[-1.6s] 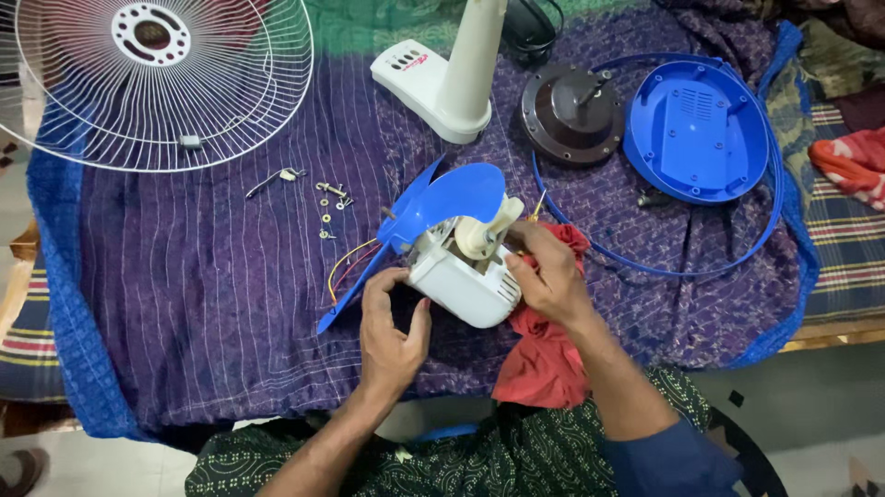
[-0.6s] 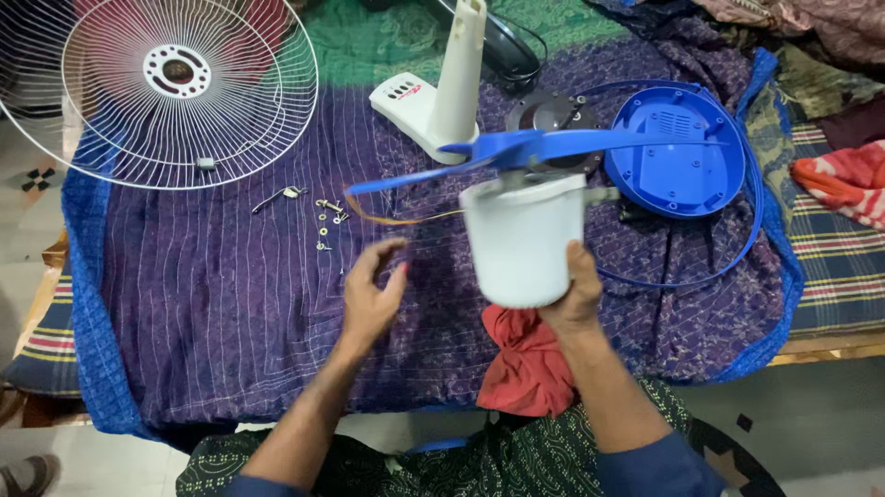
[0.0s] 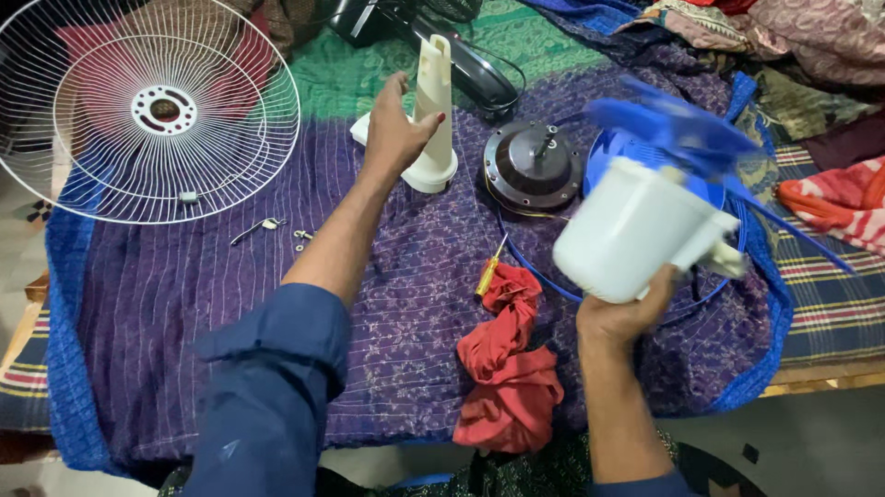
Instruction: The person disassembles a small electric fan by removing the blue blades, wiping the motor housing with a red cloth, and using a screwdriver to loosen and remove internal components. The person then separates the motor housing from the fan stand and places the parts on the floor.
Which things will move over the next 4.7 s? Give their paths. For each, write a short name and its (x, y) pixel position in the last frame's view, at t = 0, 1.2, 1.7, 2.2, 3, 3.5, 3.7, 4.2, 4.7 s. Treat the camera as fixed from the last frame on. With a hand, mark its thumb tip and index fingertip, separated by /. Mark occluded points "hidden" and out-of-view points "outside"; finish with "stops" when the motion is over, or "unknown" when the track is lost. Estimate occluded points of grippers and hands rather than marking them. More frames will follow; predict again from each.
white fan motor housing with blue blades: (636, 221) (592, 235) (556, 251) (570, 250) (582, 244) (474, 165) (419, 127) (394, 160) (412, 131)
white fan stand with button panel: (430, 138) (413, 291) (413, 290) (406, 292) stops
left hand: (439, 115)/(404, 74) (463, 275)/(417, 224) (454, 285)/(381, 221) (492, 340)/(471, 287) (437, 337)/(434, 316) (389, 342)/(391, 326) (386, 343)/(388, 324) (384, 336)/(387, 318) (387, 335)/(390, 318)
right hand: (675, 275)/(669, 235) (629, 268)/(612, 230) (596, 267)/(576, 234) (596, 264)/(560, 240) (598, 267)/(581, 232) (524, 190)/(502, 188) (467, 138)/(455, 137) (426, 149)/(424, 149) (450, 138)/(457, 135)

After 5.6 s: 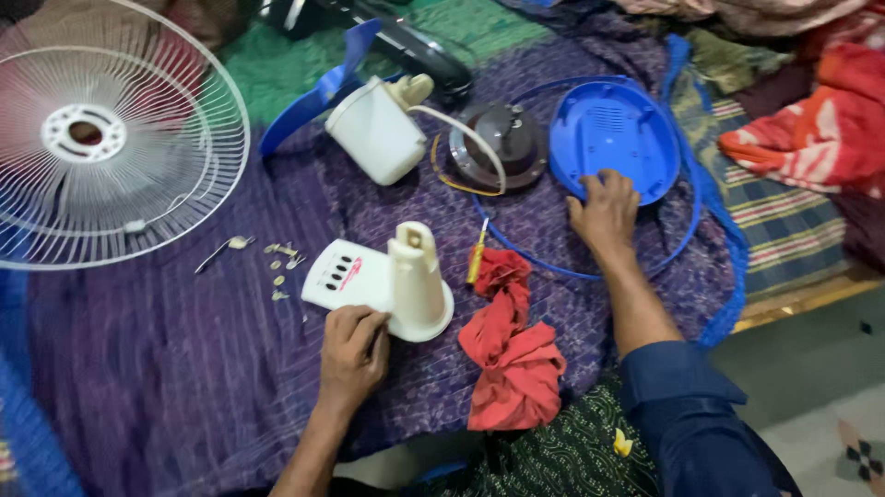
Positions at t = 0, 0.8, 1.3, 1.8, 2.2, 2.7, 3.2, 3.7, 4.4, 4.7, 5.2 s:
white fan stand with button panel: (402, 289) (402, 289) (402, 289) (402, 289) (402, 289) (455, 285) (526, 237) (534, 242) (511, 250) (512, 249) (519, 251)
blue oval fan base: (614, 144) (643, 122) (474, 68) (200, 248) (167, 263) (215, 274) (295, 279) (383, 305) (383, 304) (381, 306) (389, 304)
left hand: (383, 328)/(383, 314) (389, 329)/(386, 314) (307, 320)/(306, 301) (210, 354)/(203, 294) (156, 348)/(134, 312) (195, 327)/(161, 316) (258, 313)/(220, 305) (326, 302)/(316, 286) (355, 320)/(301, 285) (342, 319)/(310, 282) (313, 304)/(321, 274)
right hand: (571, 200)/(585, 180) (718, 207)/(712, 198) (677, 211)/(653, 140) (382, 308)/(366, 295) (427, 316)/(443, 285) (464, 262)/(469, 235) (557, 233)/(573, 190) (557, 246)/(571, 199) (535, 248)/(550, 205) (538, 244)/(547, 213) (549, 237)/(552, 228)

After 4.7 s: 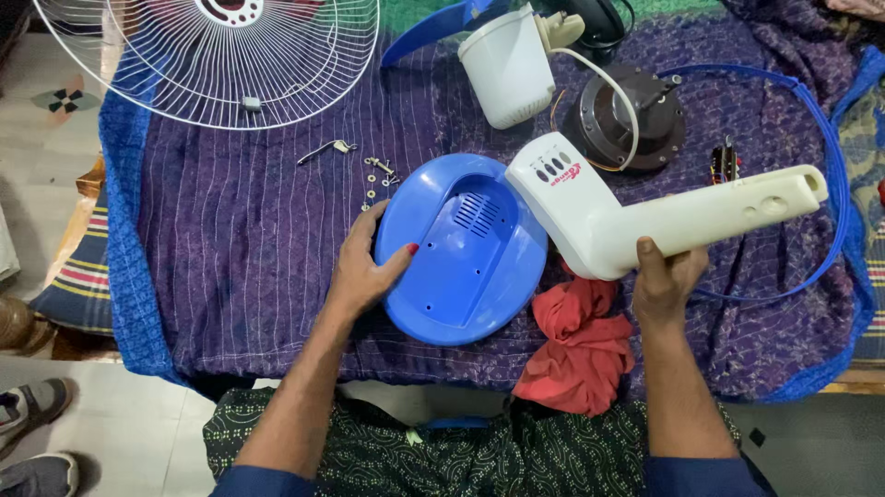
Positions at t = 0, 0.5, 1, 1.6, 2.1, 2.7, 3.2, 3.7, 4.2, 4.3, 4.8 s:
white fan stand with button panel: (622, 235) (623, 239) (623, 225) (600, 221) (622, 199) (597, 220) (566, 250) (511, 282) (419, 276) (419, 280) (433, 282)
left hand: (411, 251)/(388, 204) (387, 226)/(401, 198) (379, 229)/(393, 204) (395, 233)/(392, 201) (404, 248)/(381, 207) (404, 244)/(391, 205) (412, 251)/(390, 209) (405, 247)/(384, 212) (384, 237)/(386, 220) stops
right hand: (645, 237)/(663, 208) (659, 234)/(659, 225) (640, 231)/(686, 203) (588, 237)/(622, 180) (629, 208)/(679, 178) (591, 234)/(641, 186) (551, 267)/(607, 223) (509, 283)/(572, 236) (390, 297)/(463, 237) (389, 299)/(466, 236) (396, 299)/(471, 249)

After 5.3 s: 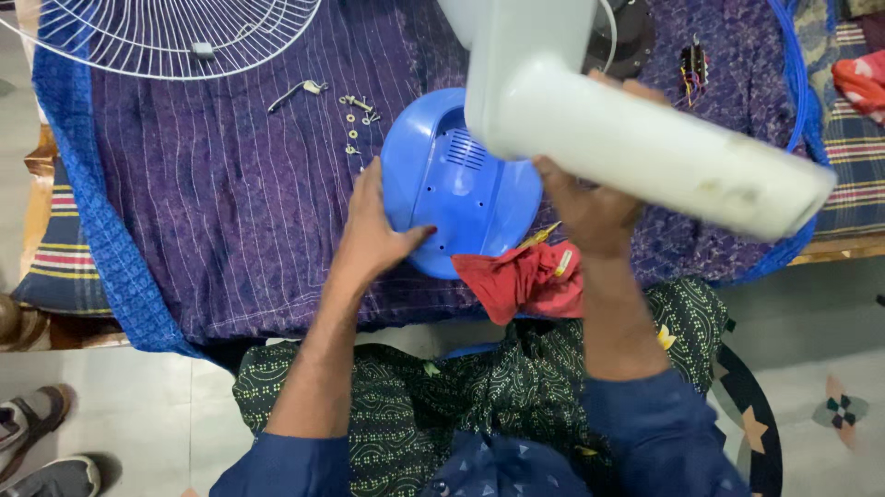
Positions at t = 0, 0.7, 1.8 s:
white fan stand with button panel: (553, 104) (479, 128) (476, 138)
left hand: (431, 227)/(373, 154) (416, 229)/(406, 203) (459, 246)/(429, 195)
right hand: (529, 161)/(601, 98) (511, 105)/(469, 65) (490, 147)/(466, 85)

